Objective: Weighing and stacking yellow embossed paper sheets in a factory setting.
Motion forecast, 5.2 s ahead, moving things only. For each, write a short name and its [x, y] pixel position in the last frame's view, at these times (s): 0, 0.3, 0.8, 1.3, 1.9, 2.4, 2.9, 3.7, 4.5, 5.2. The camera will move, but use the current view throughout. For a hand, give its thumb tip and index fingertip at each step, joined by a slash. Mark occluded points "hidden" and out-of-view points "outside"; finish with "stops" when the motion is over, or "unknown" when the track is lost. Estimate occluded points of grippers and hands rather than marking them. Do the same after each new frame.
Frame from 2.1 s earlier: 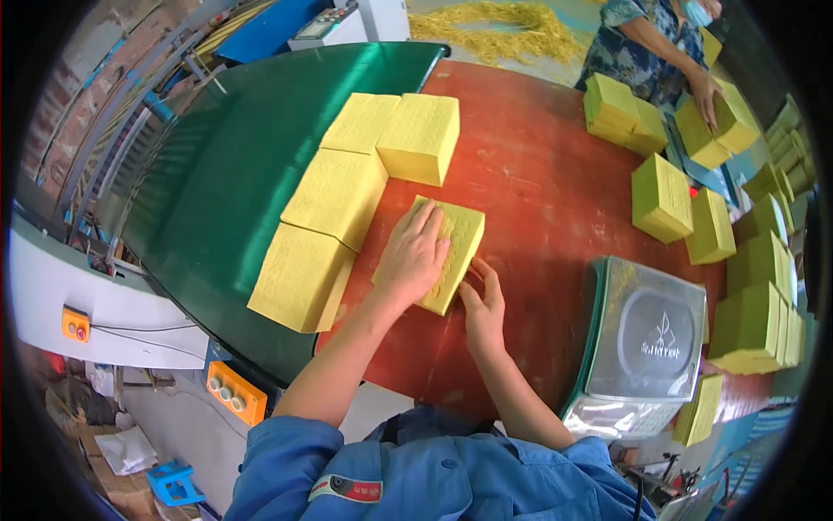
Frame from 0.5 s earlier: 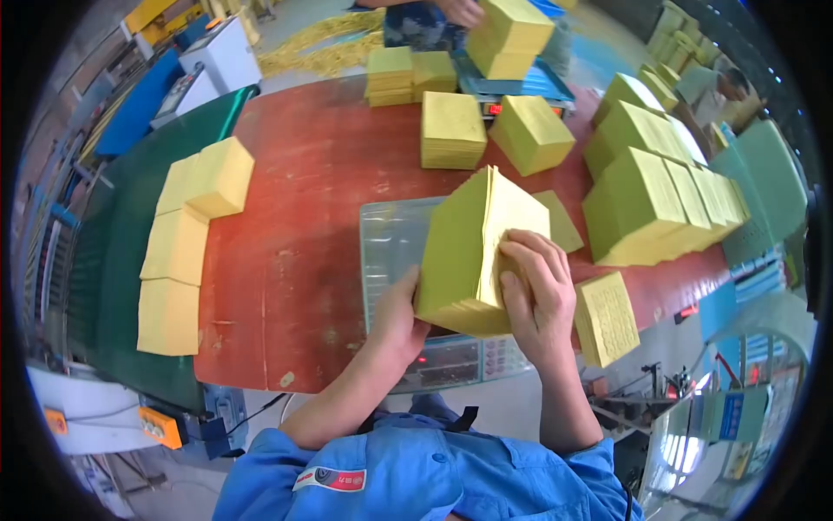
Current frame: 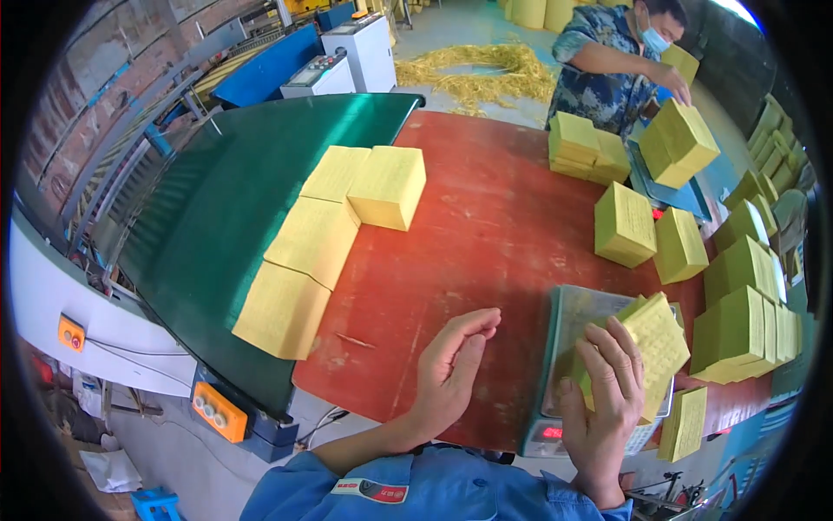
yellow embossed paper stack: [638, 357] [626, 357] [626, 357] [626, 357] [626, 357] [626, 357] [626, 357] [634, 356] [641, 364] [621, 406]
yellow embossed paper stack: [388, 186] [388, 186] [384, 181] [407, 231] [448, 421] [456, 424] [453, 438] [479, 445] [485, 438] [493, 450]
left hand: [477, 336]/[494, 315] [388, 239]/[399, 224] [389, 208]/[382, 192] [407, 276]/[403, 255] [420, 417]/[424, 392] [432, 434]/[435, 419] [423, 449]/[437, 430] [413, 442]/[455, 410] [420, 448]/[452, 411] [411, 453]/[456, 417]
right hand: [575, 380]/[586, 345] [450, 269]/[452, 245] [398, 168]/[398, 158] [416, 214]/[421, 197] [470, 422]/[489, 389] [492, 447]/[476, 440] [488, 464]/[473, 457] [610, 414]/[629, 395] [648, 411]/[657, 398] [636, 444]/[661, 421]

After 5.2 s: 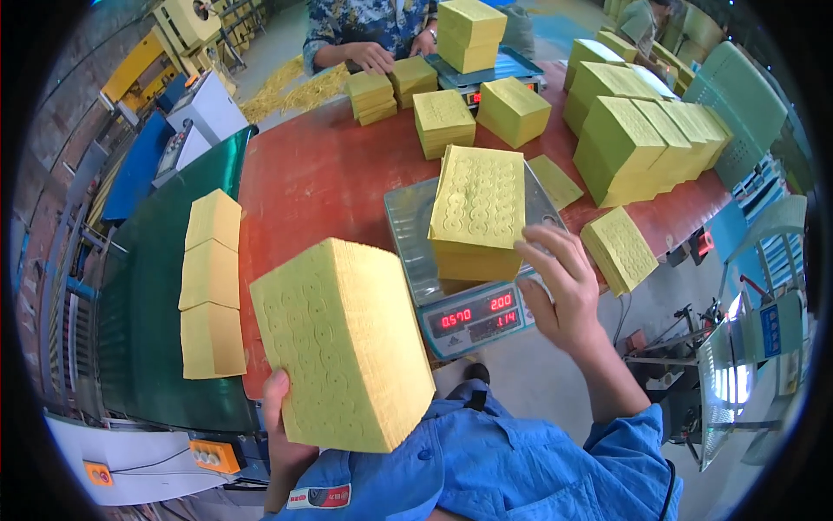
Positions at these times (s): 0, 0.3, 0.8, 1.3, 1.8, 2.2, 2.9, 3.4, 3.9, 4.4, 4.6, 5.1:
yellow embossed paper stack: [478, 211] [478, 211] [478, 211] [478, 211] [478, 211] [494, 254] [491, 262] [491, 250] stops
yellow embossed paper stack: [341, 344] [433, 206] [470, 159] [476, 162] [479, 166] [490, 161] [471, 169] [491, 163] stops
left hand: [277, 371]/[312, 333] [335, 211]/[395, 186] [423, 128]/[451, 137] [426, 130]/[448, 146] [406, 175]/[429, 172] [429, 209]/[440, 189] [428, 217]/[423, 202] [417, 280]/[422, 237] [398, 312]/[400, 267] [427, 310]/[436, 267] [445, 307]/[445, 271] [494, 208]/[503, 180]
right hand: [522, 285]/[523, 247] [529, 256]/[524, 208] [532, 200]/[521, 180] [534, 199]/[522, 180] [537, 215]/[531, 194] [550, 201]/[527, 186] [528, 184]/[506, 177] [564, 228]/[545, 198] [578, 249]/[560, 221] [578, 266]/[558, 237] [575, 269]/[558, 242] [570, 270]/[562, 246]

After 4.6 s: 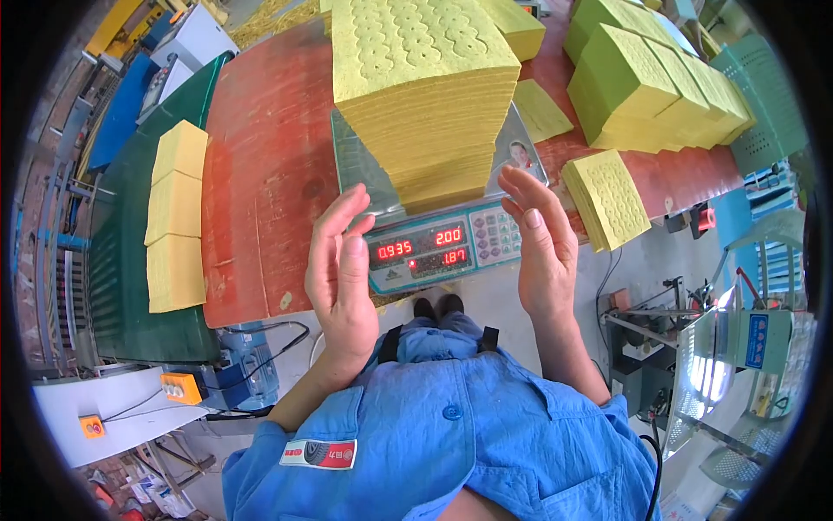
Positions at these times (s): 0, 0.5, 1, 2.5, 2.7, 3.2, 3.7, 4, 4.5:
thin sheaf of yellow embossed sheets: hidden hidden [408, 30] [603, 189] [603, 197] [599, 201] [603, 194] [611, 185] [611, 185]
left hand: [344, 241]/[353, 196] [392, 118]/[391, 80] [378, 103]/[379, 77] [577, 212]/[574, 204] [586, 216]/[580, 215] [585, 226]/[572, 221] [589, 223]/[576, 213] [562, 227]/[560, 214] [303, 83]/[330, 70]
right hand: [529, 209]/[514, 173] [508, 209]/[500, 176] [505, 89]/[500, 60] [633, 223]/[635, 200] [632, 216]/[630, 202] [628, 215]/[627, 201] [635, 208]/[635, 191] [621, 203]/[625, 179] [520, 91]/[505, 59]

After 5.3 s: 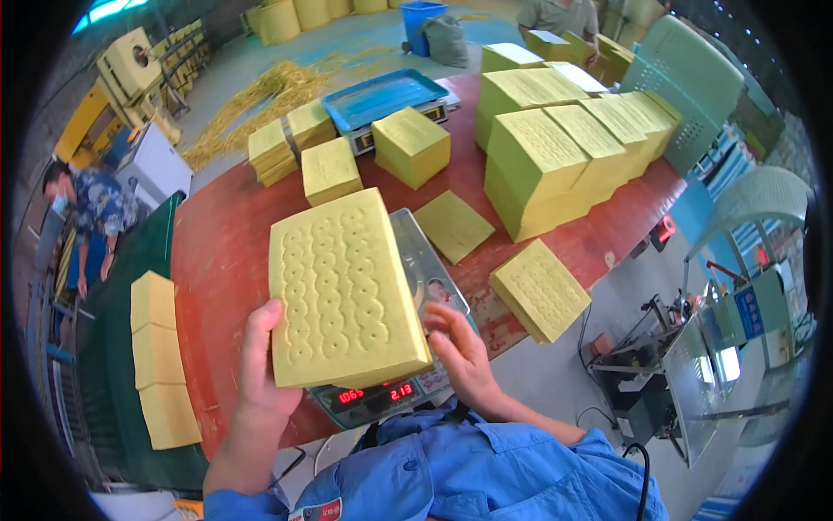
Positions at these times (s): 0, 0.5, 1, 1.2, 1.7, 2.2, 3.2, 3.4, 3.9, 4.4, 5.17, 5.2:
yellow embossed paper stack: [413, 326] [441, 334] [628, 272] [644, 260] [669, 234] [668, 233] [689, 191] [689, 187] [689, 185] [691, 184] [705, 155] [705, 155]
yellow embossed paper stack: [345, 289] [372, 301] [597, 264] [620, 240] [668, 190] [669, 190] [693, 160] [691, 156] [690, 153] [691, 151] [710, 139] [710, 139]
left hand: [265, 304]/[311, 283] [295, 304]/[342, 287] [591, 248]/[579, 247] [630, 225]/[615, 232] [681, 193]/[665, 162] [676, 217]/[686, 203] [690, 180]/[707, 166] [685, 178]/[703, 166] [688, 171]/[705, 159] [689, 172]/[705, 156] [697, 177]/[704, 153] [698, 179]/[705, 153]
right hand: [438, 336]/[434, 308] [450, 341]/[431, 340] [621, 290]/[602, 280] [636, 272]/[619, 269] [662, 236]/[651, 233] [647, 257]/[634, 256] [662, 197]/[664, 193] [662, 194]/[662, 190] [666, 183]/[661, 183] [672, 199]/[680, 201] [687, 190]/[697, 182] [688, 191]/[699, 182]

